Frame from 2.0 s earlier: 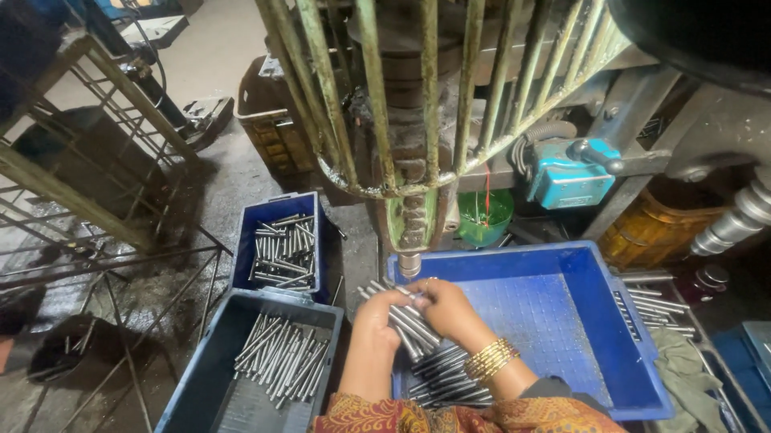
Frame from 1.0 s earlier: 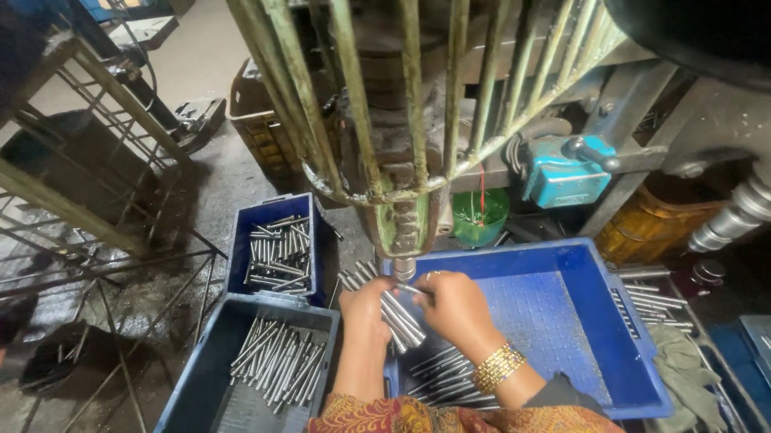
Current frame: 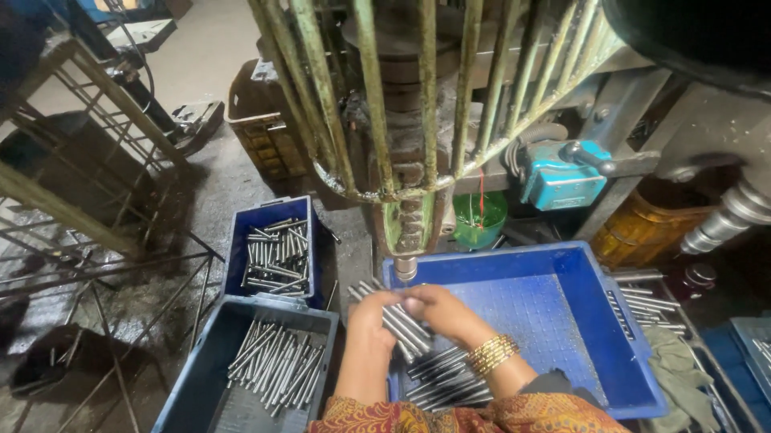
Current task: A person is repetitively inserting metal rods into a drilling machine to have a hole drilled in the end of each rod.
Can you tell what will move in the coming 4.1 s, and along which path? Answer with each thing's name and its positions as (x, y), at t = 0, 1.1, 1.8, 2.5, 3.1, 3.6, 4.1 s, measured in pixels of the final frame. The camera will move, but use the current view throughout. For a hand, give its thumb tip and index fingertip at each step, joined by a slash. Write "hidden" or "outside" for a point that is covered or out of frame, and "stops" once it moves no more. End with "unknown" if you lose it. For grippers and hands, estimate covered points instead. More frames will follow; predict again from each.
bundle of steel rods: (395, 320) (386, 312) (383, 310) (394, 320) (389, 310) (386, 315) (387, 308)
left hand: (402, 293)/(376, 295) (397, 284)/(380, 282) (388, 280)/(373, 280) (408, 285)/(381, 294) (397, 283)/(385, 286) (398, 284)/(384, 287) (397, 277)/(382, 282)
right hand: (412, 307)/(411, 307) (418, 302)/(421, 296) (420, 301)/(420, 279) (418, 302)/(414, 296) (429, 301)/(431, 303) (418, 306)/(420, 300) (424, 301)/(423, 295)

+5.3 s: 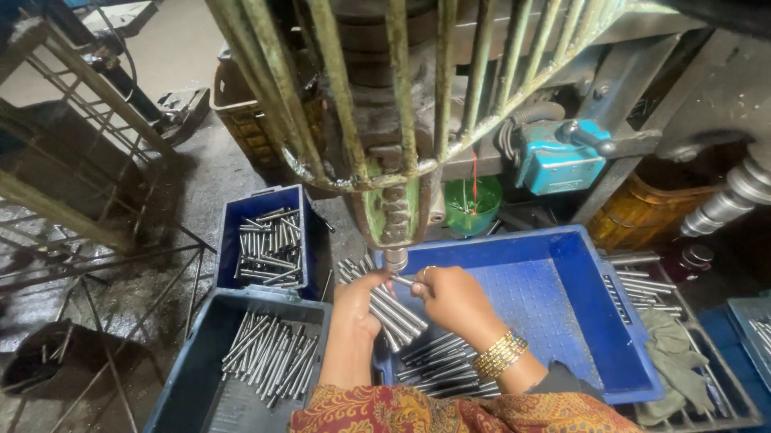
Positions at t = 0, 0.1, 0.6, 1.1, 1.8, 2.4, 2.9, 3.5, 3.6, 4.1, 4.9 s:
left hand: (395, 273)/(377, 275) (394, 271)/(377, 270) (394, 274)/(380, 271) (395, 270)/(379, 269) (389, 263)/(367, 257) (404, 279)/(384, 274) (396, 274)/(381, 269) (395, 267)/(355, 278) (394, 266)/(357, 277) (396, 275)/(356, 285) (402, 278)/(384, 274)
right hand: (417, 289)/(417, 288) (420, 290)/(418, 287) (418, 296)/(415, 287) (422, 298)/(420, 293) (431, 294)/(428, 291) (416, 289)/(417, 287) (424, 290)/(423, 284) (419, 298)/(416, 291) (415, 291)/(412, 281) (430, 306)/(431, 309) (418, 288)/(422, 295)

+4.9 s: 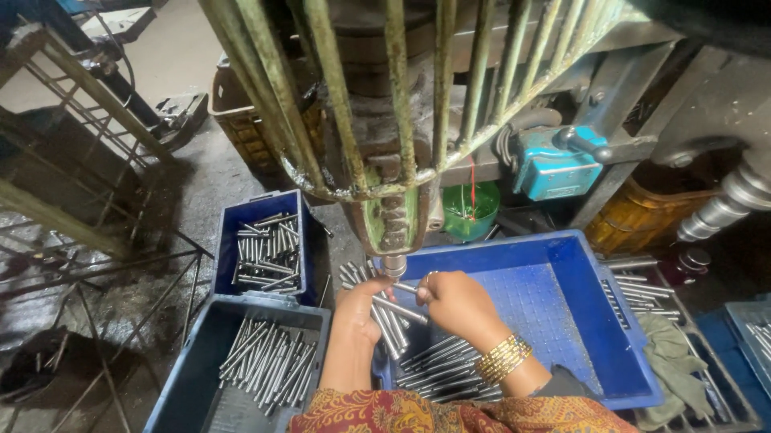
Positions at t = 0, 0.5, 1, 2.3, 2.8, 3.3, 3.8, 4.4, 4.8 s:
left hand: (400, 282)/(383, 278) (393, 277)/(384, 278) (389, 279)/(375, 281) (392, 273)/(382, 276) (390, 278)/(377, 282) (388, 271)/(377, 273) (382, 262)/(373, 261) (393, 279)/(380, 283) (392, 275)/(386, 282)
right hand: (417, 293)/(421, 300) (419, 297)/(421, 296) (411, 302)/(406, 292) (420, 288)/(423, 288) (414, 298)/(416, 290) (414, 296)/(414, 289) (415, 290)/(413, 282) (419, 295)/(418, 290) (426, 291)/(424, 285)

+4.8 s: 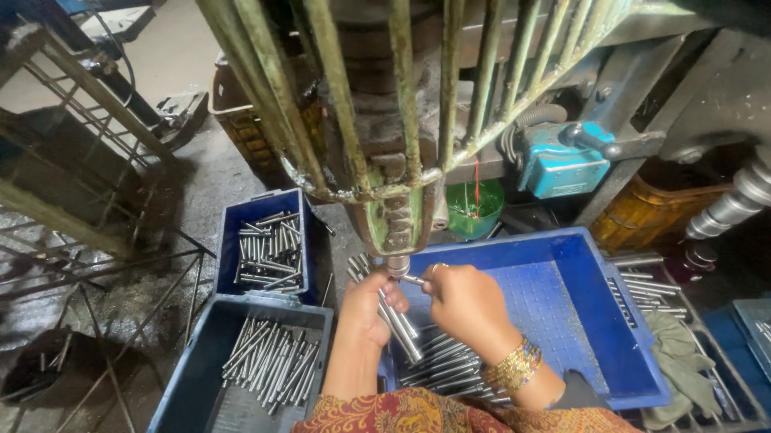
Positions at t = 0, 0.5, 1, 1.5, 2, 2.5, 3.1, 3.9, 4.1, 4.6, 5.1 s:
left hand: (394, 273)/(387, 280) (386, 267)/(387, 278) (378, 269)/(384, 275) (388, 280)/(385, 280) (389, 284)/(378, 276) (385, 271)/(388, 274) (379, 264)/(385, 269) (393, 277)/(387, 280) (393, 273)/(386, 280) (390, 283)/(382, 282) (386, 286)/(385, 284)
right hand: (429, 289)/(427, 283) (420, 295)/(414, 282) (426, 297)/(421, 290) (420, 293)/(419, 292) (430, 296)/(430, 307) (419, 295)/(416, 284) (422, 289)/(416, 282) (418, 294)/(418, 291) (418, 291)/(419, 288) (422, 298)/(416, 300) (423, 299)/(416, 299)

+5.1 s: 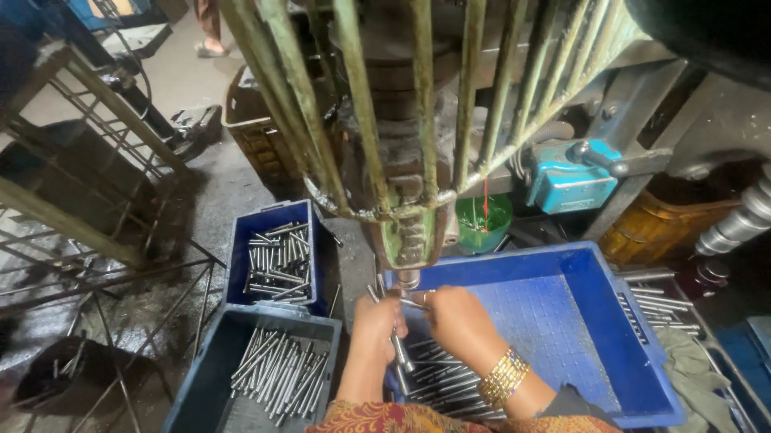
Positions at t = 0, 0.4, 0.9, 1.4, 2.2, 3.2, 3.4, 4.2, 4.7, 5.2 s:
bundle of steel rods: (393, 334) (384, 316) (387, 326) (394, 333) (394, 325) (395, 338) (415, 339) (403, 342) (402, 338) (396, 333)
steel rod: hidden hidden hidden hidden hidden hidden (406, 301) (415, 290) (420, 291) (411, 287)
left hand: (393, 297)/(392, 294) (387, 274)/(384, 285) (389, 293)/(392, 284) (399, 281)/(393, 291) (392, 267)/(392, 287) (382, 278)/(393, 284) (401, 292)/(398, 291) (402, 278)/(393, 283) (385, 263)/(396, 279) (376, 270)/(392, 279)
right hand: (430, 311)/(423, 310) (425, 299)/(423, 293) (420, 303)/(418, 296) (425, 298)/(427, 318) (421, 301)/(422, 311) (435, 309)/(430, 304) (421, 314)/(414, 308) (431, 299)/(437, 307) (420, 300)/(422, 294) (423, 298)/(423, 292)

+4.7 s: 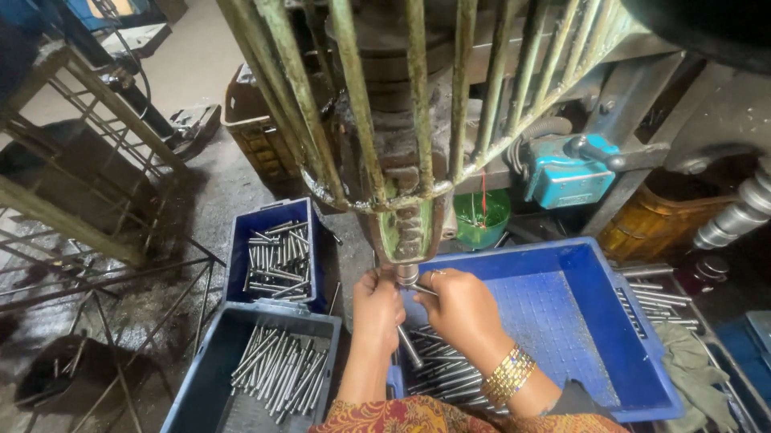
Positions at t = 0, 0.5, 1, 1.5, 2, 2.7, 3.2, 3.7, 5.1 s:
steel rod: hidden hidden (402, 309) (414, 291) (415, 294) (416, 292) (416, 289) (413, 289) (410, 290)
left hand: (387, 261)/(398, 277) (378, 268)/(393, 277) (390, 280)/(395, 283) (402, 284)/(400, 286) (396, 286)/(410, 289) (392, 280)/(403, 284) (394, 276)/(406, 285) (388, 273)/(399, 283) (385, 282)/(399, 284)
right hand: (422, 297)/(423, 292) (424, 296)/(425, 290) (409, 301)/(401, 294) (427, 299)/(428, 299) (430, 306)/(430, 311) (427, 302)/(436, 305) (430, 302)/(430, 291) (428, 299)/(432, 301) (424, 295)/(428, 296)

